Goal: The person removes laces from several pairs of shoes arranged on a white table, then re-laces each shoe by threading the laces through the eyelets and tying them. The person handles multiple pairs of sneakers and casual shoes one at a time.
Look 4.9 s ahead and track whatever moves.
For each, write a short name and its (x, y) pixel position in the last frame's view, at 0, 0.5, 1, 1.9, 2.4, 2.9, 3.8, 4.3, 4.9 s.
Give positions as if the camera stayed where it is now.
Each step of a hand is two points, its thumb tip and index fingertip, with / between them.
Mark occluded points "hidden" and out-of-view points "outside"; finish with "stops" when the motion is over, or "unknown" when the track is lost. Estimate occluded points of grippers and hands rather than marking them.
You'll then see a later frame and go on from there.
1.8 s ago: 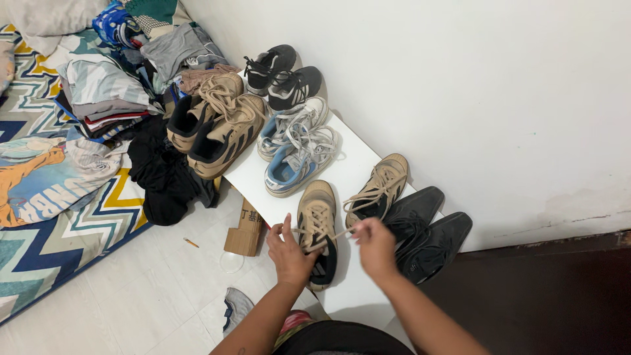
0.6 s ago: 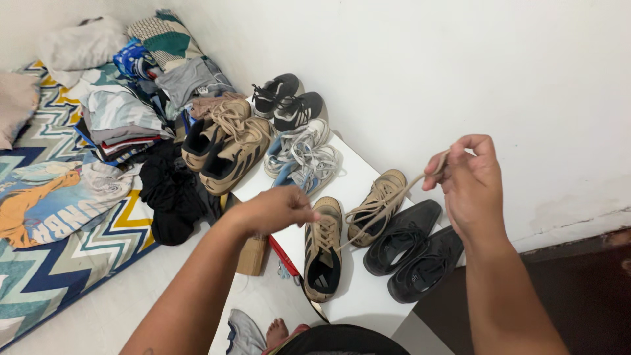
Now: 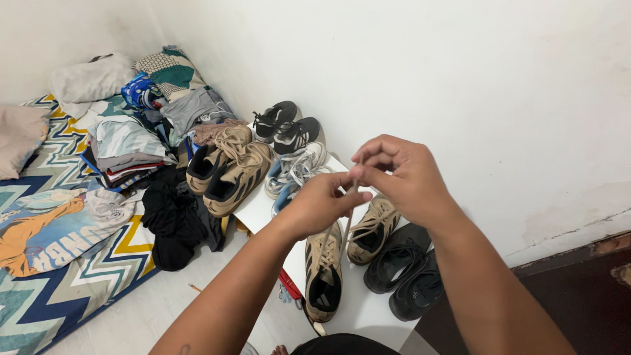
tan shoelace: (347, 222) (342, 211) (341, 198) (343, 213) (327, 259) (329, 254) (329, 260) (330, 247) (332, 245)
left hand: (366, 200)/(360, 201) (343, 180)/(348, 165) (346, 193)/(320, 143) (303, 198)/(316, 188) (206, 259)/(195, 246) (325, 269)/(315, 263) (313, 247)/(314, 262) (337, 259)/(330, 263) (331, 252)/(330, 247)
right hand: (356, 169)/(356, 163) (349, 188)/(349, 183) (350, 193)/(350, 189) (374, 213)/(372, 217) (431, 255)/(434, 254) (341, 260)/(342, 257) (350, 267)/(355, 267) (335, 242)/(330, 232) (338, 261)/(339, 262)

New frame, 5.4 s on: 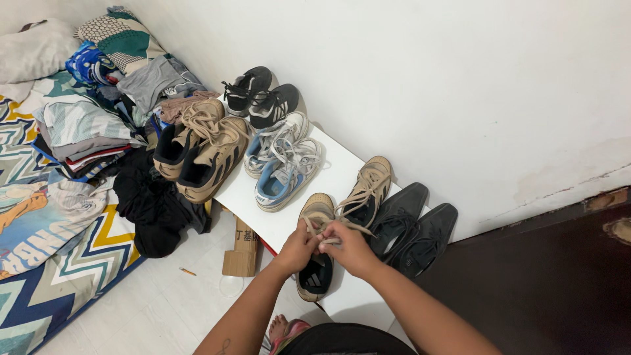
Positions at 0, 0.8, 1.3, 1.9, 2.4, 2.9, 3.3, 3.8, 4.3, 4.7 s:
tan sneaker with black lining: (315, 248) (315, 248) (315, 248) (315, 248) (315, 248) (315, 248) (315, 248) (319, 241) (339, 168) (337, 180)
tan shoelace: (320, 231) (325, 231) (324, 231) (319, 247) (319, 246) (319, 247) (318, 248) (346, 173) stops
left hand: (319, 237)/(316, 228) (319, 255)/(318, 247) (321, 239)/(313, 246) (295, 241)/(291, 251) (296, 230)/(283, 249) (290, 240)/(276, 256) (286, 241)/(272, 258) (304, 264)/(299, 258) (318, 183)/(317, 180) (318, 185)/(317, 188)
right hand: (323, 249)/(328, 240) (324, 240)/(325, 250) (327, 244)/(326, 244) (341, 248)/(342, 244) (343, 245)/(344, 248) (365, 235)/(362, 238) (358, 235)/(354, 239) (341, 240)/(349, 223) (319, 222)/(337, 192) (345, 227)/(345, 222)

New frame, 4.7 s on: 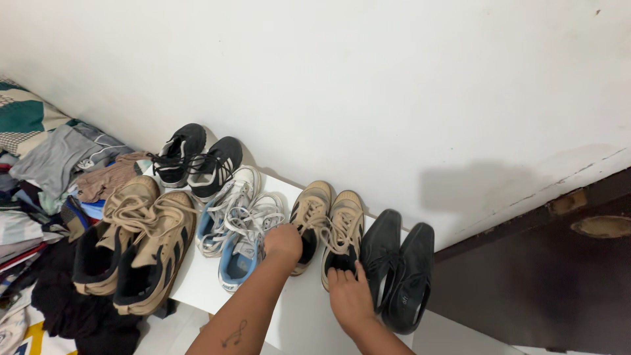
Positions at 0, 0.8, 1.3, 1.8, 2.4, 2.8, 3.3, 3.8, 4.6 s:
tan sneaker with black lining: (309, 223) (320, 214) stops
white and blue sneaker: (250, 243) (262, 231) (265, 250) (285, 292) (288, 296) stops
white shoelace: (260, 226) (260, 226) (260, 226) (260, 226) (264, 247) (264, 197) (535, 264) outside outside
left hand: (290, 235)/(290, 237) (269, 271)/(261, 255) (268, 306)/(262, 286) outside/(296, 344) (275, 347)/(264, 330) (227, 253)/(151, 208) (214, 282)/(244, 269) outside outside
right hand: (335, 283)/(333, 276) (318, 299)/(322, 265) (275, 300)/(282, 266) (270, 274)/(279, 252) (276, 230)/(279, 229) (279, 62)/(266, 86) unknown

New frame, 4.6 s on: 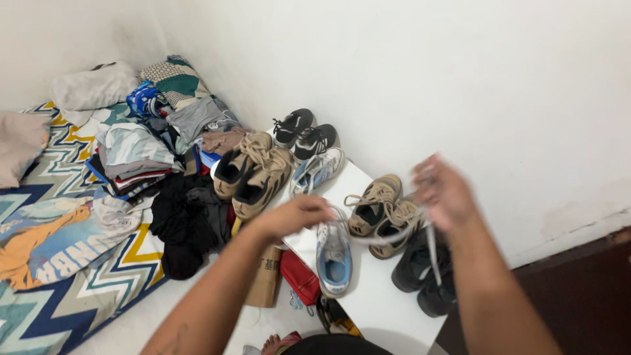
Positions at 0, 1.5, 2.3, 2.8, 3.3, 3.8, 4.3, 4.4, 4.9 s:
white shoelace: (389, 237) (371, 179) (388, 200) (361, 189) (370, 200) (355, 219) (379, 215) (380, 216) (377, 222)
white shoelace: (314, 180) (315, 197) (306, 166) stops
left hand: (332, 216)/(330, 223) (308, 182)/(302, 185) (305, 151)/(295, 145) (358, 188)/(354, 200) (286, 181)/(282, 191) (335, 205)/(334, 210) (329, 214)/(319, 198) (327, 226)/(316, 205) (321, 226)/(317, 216)
right hand: (434, 154)/(424, 166) (415, 173)/(412, 189) (412, 198)/(405, 203) (372, 190)/(371, 199) (417, 217)/(417, 219) (340, 207)/(336, 199) (334, 211)/(334, 209) (331, 215)/(332, 213) (329, 222)/(328, 222)

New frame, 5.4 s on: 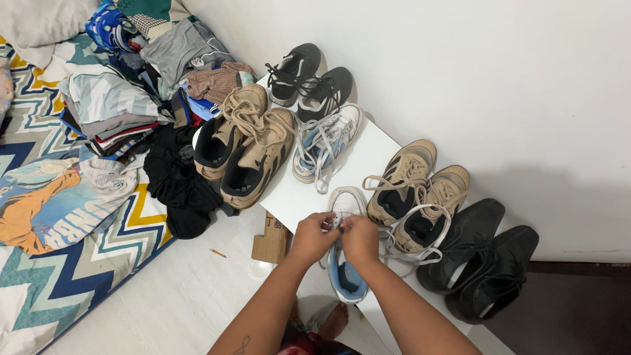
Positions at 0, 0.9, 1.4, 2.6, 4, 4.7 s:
white and blue sneaker: (345, 247) (345, 244) (343, 238) (343, 237) (342, 271) (342, 271)
white shoelace: (414, 235) (413, 233) (325, 209) (328, 212) (368, 203) (325, 232)
left hand: (335, 231)/(333, 215) (335, 212)/(331, 213) (189, 166)/(191, 162) (233, 183)/(228, 186) (360, 199)/(359, 209) (321, 199)/(334, 191)
right hand: (346, 227)/(344, 225) (338, 225)/(349, 221) (340, 234)/(354, 222) (325, 250)/(338, 236) (397, 194)/(392, 210) (341, 228)/(342, 246)

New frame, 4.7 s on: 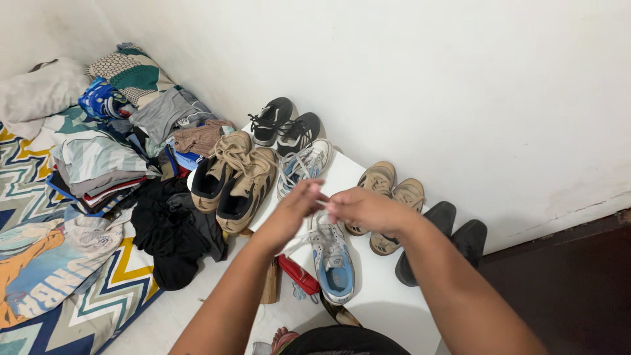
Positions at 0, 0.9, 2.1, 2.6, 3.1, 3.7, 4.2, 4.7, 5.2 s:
white and blue sneaker: (333, 256) (333, 256) (332, 244) (333, 243) (334, 243) (333, 245) (334, 243) (333, 246) (332, 249)
white shoelace: (317, 217) (336, 223) (328, 228) (329, 228) (331, 228) (330, 226) (359, 202) (344, 214) (332, 225)
left hand: (313, 192)/(321, 190) (341, 219)/(344, 216) (334, 233)/(332, 232) (331, 228)/(331, 229) (333, 229)/(333, 228) (334, 231)/(332, 229) (334, 234)/(322, 220) (334, 233)/(316, 222) (315, 226)/(310, 230)
right hand: (329, 208)/(331, 224) (341, 223)/(346, 230) (339, 227)/(337, 222) (339, 227)/(337, 223) (339, 231)/(337, 226) (337, 222)/(337, 222) (403, 178)/(400, 181) unknown

